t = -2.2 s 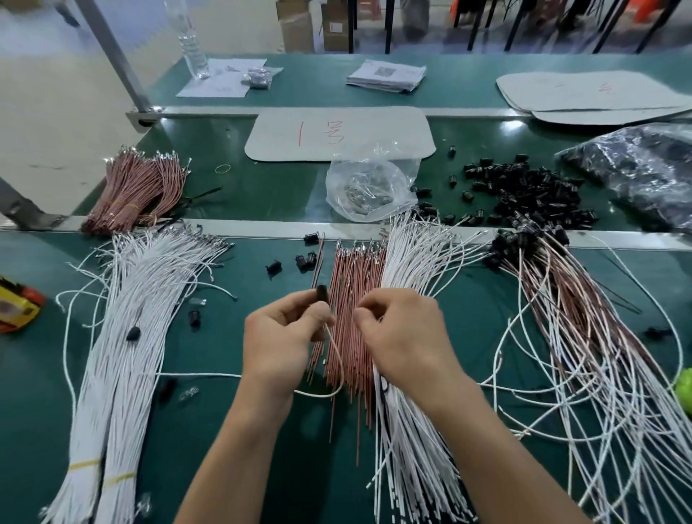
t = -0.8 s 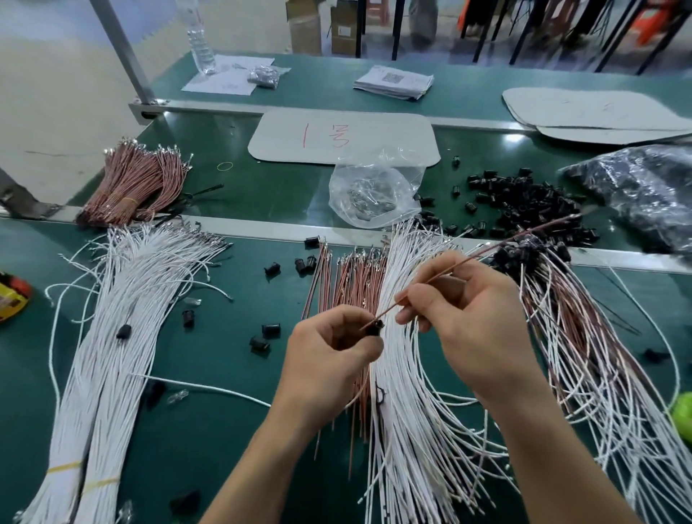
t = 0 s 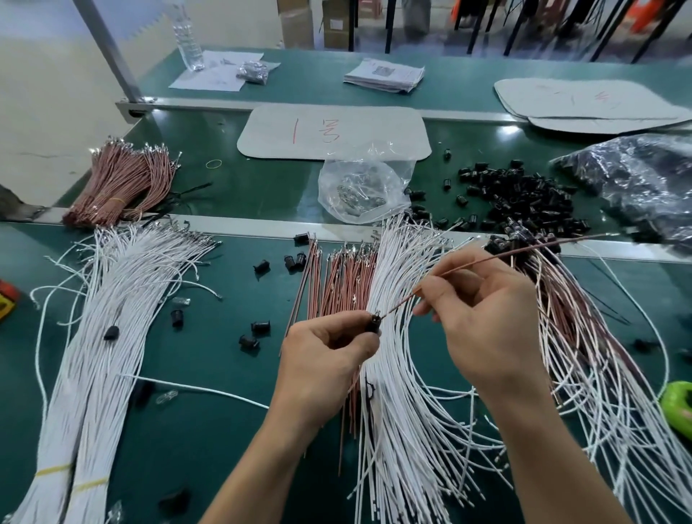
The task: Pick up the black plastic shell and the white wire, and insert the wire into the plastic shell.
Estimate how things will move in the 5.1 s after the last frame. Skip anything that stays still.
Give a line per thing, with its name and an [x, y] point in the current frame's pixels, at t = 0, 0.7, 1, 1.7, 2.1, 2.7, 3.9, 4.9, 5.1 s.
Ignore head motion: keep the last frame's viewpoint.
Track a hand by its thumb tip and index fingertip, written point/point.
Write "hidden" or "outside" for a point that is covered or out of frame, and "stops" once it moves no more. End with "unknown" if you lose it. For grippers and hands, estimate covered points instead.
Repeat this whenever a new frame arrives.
black plastic shell: [373, 323] [378, 327] [380, 332] [386, 329] [377, 319] [351, 304] [373, 300] [374, 288] [375, 291]
white wire: [264, 406] [267, 408] [270, 411] [276, 414] [265, 424] [275, 426] [328, 397] stops
brown wire: [497, 255] [500, 271] [506, 276] [493, 286] [386, 336] [388, 338] hidden [378, 300] [380, 301]
left hand: [375, 337]/[376, 317] [385, 339]/[380, 314] [387, 341]/[383, 317] [393, 341]/[387, 311] [381, 333]/[379, 317] [359, 319]/[357, 307] [378, 288]/[374, 283] [372, 287]/[368, 275] [371, 290]/[367, 277]
right hand: [422, 280]/[429, 278] [424, 284]/[430, 286] [425, 284]/[432, 292] [409, 306]/[417, 312] [386, 337]/[385, 328] [404, 351]/[388, 336] [368, 306]/[369, 330] [371, 303]/[370, 308] [371, 300]/[369, 308]

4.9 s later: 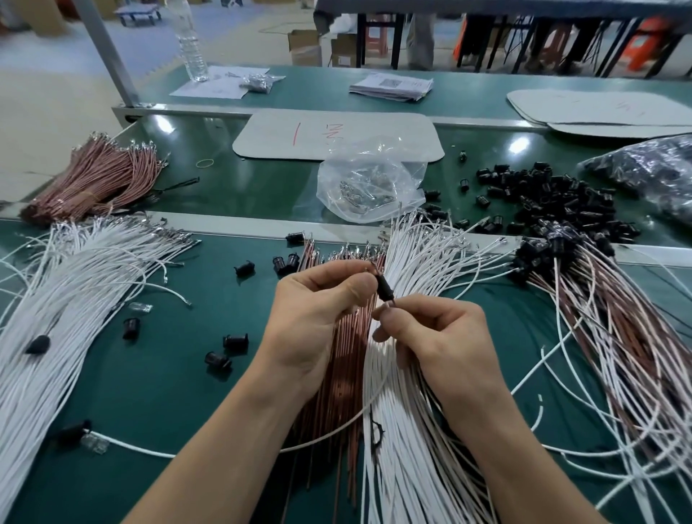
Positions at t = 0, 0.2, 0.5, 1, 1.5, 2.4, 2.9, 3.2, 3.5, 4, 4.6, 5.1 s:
black plastic shell: [384, 287] [385, 291] [380, 293] [379, 295] [377, 294] [382, 299] [381, 296] [371, 296] [367, 293] [376, 301] [393, 334] [390, 328]
white wire: [316, 440] [318, 441] [318, 445] [316, 453] [313, 452] [321, 448] [324, 447] [321, 448] [318, 445] [324, 449] [335, 472] [328, 463]
brown wire: [389, 306] [392, 307] [387, 309] hidden hidden hidden hidden [418, 375] [414, 368] [418, 372] [428, 394] [427, 398]
left hand: [381, 285]/[376, 270] [380, 289]/[374, 273] [382, 280]/[374, 272] [379, 279]/[376, 268] [378, 281]/[374, 267] [386, 281]/[383, 271] [383, 283]/[379, 279] [370, 279]/[369, 274] [367, 271]/[367, 261] [378, 279]/[376, 268] [402, 301]/[411, 294] [396, 296]/[400, 293]
right hand: [379, 312]/[378, 318] [379, 308]/[376, 319] [377, 312]/[370, 319] [375, 317]/[376, 320] [374, 317]/[375, 322] [374, 317]/[375, 326] [373, 313]/[373, 326] [401, 288]/[397, 279] [399, 227]/[386, 240] [397, 226]/[395, 217] [409, 285]/[416, 279] [405, 293]/[409, 282]

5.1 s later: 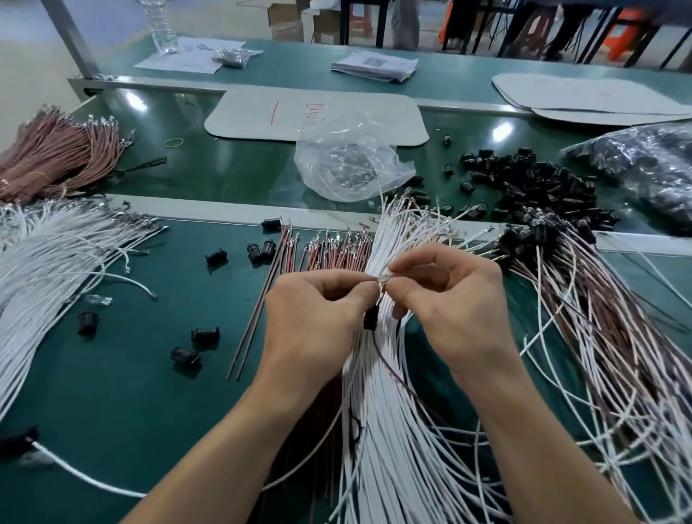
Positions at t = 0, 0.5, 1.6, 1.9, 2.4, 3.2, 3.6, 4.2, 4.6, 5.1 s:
black plastic shell: [371, 318] [367, 326] [361, 319] [367, 320] [370, 328] [369, 334] [368, 343] [372, 355] [379, 335] [379, 347]
white wire: [305, 460] [302, 464] [303, 458] [300, 456] [300, 467] [299, 475] [294, 488] [292, 504] [304, 464] [304, 481]
brown wire: [409, 389] [407, 395] [407, 390] [407, 384] [412, 393] [413, 397] [416, 404] [421, 417] [421, 406] [422, 410]
small clear bulb: [384, 277] [383, 281] [360, 270] [364, 279] [374, 281] [377, 287] [378, 293] [383, 301] [386, 285] [387, 297]
left hand: [377, 284]/[382, 281] [381, 291]/[386, 277] [362, 283]/[364, 273] [365, 288]/[365, 276] [373, 296]/[374, 285] [375, 298]/[375, 287] [374, 308]/[379, 303] [380, 320]/[381, 316] [383, 304]/[378, 292] [390, 317]/[352, 223]
right hand: [386, 282]/[391, 269] [379, 287]/[383, 274] [367, 304]/[368, 299] [364, 300]/[365, 295] [367, 304]/[376, 301] [382, 298]/[378, 296] [376, 309]/[382, 305] [378, 320]/[370, 297] [381, 298]/[375, 285] [386, 309]/[379, 302]

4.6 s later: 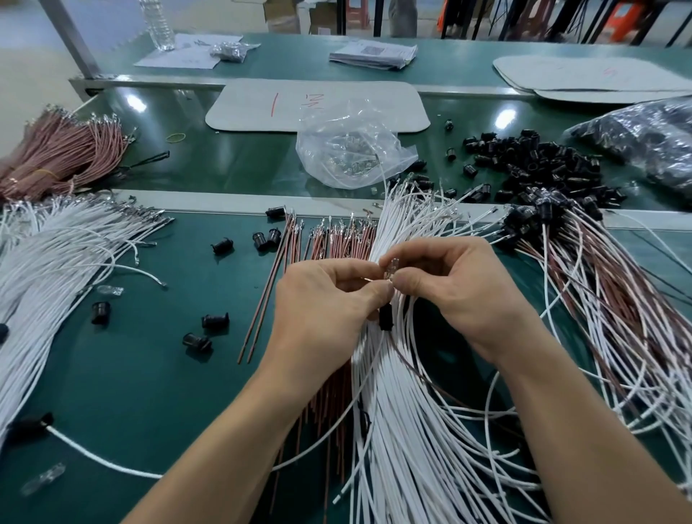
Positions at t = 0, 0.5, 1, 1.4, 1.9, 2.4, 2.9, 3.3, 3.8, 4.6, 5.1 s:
black plastic shell: [386, 317] [386, 328] [409, 266] [396, 266] [397, 265] [390, 278] [384, 279] [398, 269] [402, 280] [390, 244] [605, 120]
white wire: [316, 443] [317, 459] [223, 411] [240, 398] [160, 443] [127, 480] [279, 418] [283, 415] [286, 425] [160, 477] [445, 278]
brown wire: [429, 385] [430, 388] [414, 346] [412, 345] hidden hidden hidden hidden hidden [399, 275] [463, 255]
small clear bulb: [391, 267] [393, 279] [441, 221] [432, 223] [417, 242] [404, 263] [399, 275] [413, 261] hidden hidden hidden
left hand: [389, 286]/[384, 274] [396, 298]/[356, 207] [415, 293]/[398, 246] [406, 287]/[409, 267] [396, 282]/[411, 279] [385, 294]/[390, 287] [386, 296]/[388, 282] [388, 273]/[395, 296] [394, 287]/[392, 302] [390, 245]/[394, 272] [418, 301]/[448, 323]
right hand: [387, 280]/[381, 267] [392, 292]/[385, 284] [439, 237]/[437, 228] [426, 243]/[423, 230] [400, 259]/[404, 250] [396, 283]/[390, 268] [398, 254]/[372, 263] [411, 243]/[389, 262] [408, 262]/[392, 275] [390, 238]/[364, 249] [593, 138]/[574, 139]

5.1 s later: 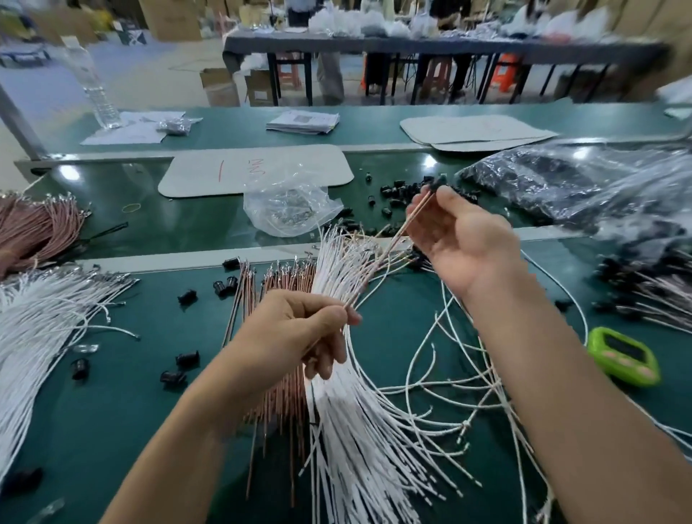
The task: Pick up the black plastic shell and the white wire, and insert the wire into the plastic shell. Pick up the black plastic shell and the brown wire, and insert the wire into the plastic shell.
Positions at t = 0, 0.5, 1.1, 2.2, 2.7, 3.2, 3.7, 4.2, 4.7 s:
black plastic shell: [437, 184] [473, 219] hidden hidden hidden hidden hidden hidden hidden
brown wire: [368, 277] [516, 295] hidden hidden hidden hidden hidden hidden hidden
brown wire: hidden hidden hidden hidden hidden [291, 309] [341, 285] [355, 279] [385, 271]
black plastic shell: [231, 284] [231, 284] [231, 284] [231, 284] [231, 284] [231, 284] [231, 284] [266, 279] [314, 274]
left hand: [341, 312]/[360, 323] [493, 320]/[501, 301] [359, 290]/[372, 251] [294, 295]/[284, 296] [285, 290]/[275, 290] [286, 263]/[292, 259] [218, 300]/[218, 271] [291, 269]/[273, 273] [318, 282]/[314, 272]
right hand: [435, 194]/[422, 196] [491, 233]/[473, 228] [381, 305]/[375, 289] [326, 293]/[339, 301] [338, 294]/[340, 309] [284, 325]/[296, 342] [351, 276]/[343, 280] [367, 267]/[355, 272] [385, 269]/[380, 266]

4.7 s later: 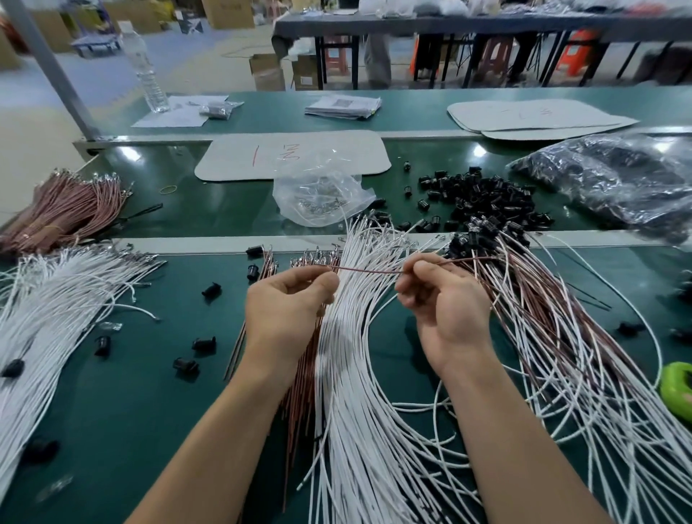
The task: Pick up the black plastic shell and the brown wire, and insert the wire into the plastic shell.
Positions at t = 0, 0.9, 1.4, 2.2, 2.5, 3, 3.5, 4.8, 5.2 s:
brown wire: [411, 272] [424, 261] [423, 264] [407, 277] [397, 282] [375, 263] [349, 289] [261, 370] [269, 369]
black plastic shell: [333, 270] [333, 282] [353, 290] hidden hidden [404, 262] [357, 283] [367, 302] [367, 298]
white wire: hidden hidden hidden hidden hidden hidden hidden [425, 326] [489, 302]
left hand: [336, 278]/[332, 268] [348, 284]/[338, 268] [357, 294]/[353, 281] [344, 272]/[352, 290] [361, 289]/[365, 285] [322, 278]/[349, 270] [368, 296]/[371, 260] [371, 303]/[377, 302] [371, 296]/[376, 298]
right hand: [412, 270]/[406, 266] [390, 264]/[383, 274] [374, 275]/[369, 283] [375, 280]/[369, 284] [361, 289]/[357, 290] [405, 265]/[408, 262] [364, 277]/[360, 284] [399, 326]/[396, 333] [440, 302]/[462, 313]

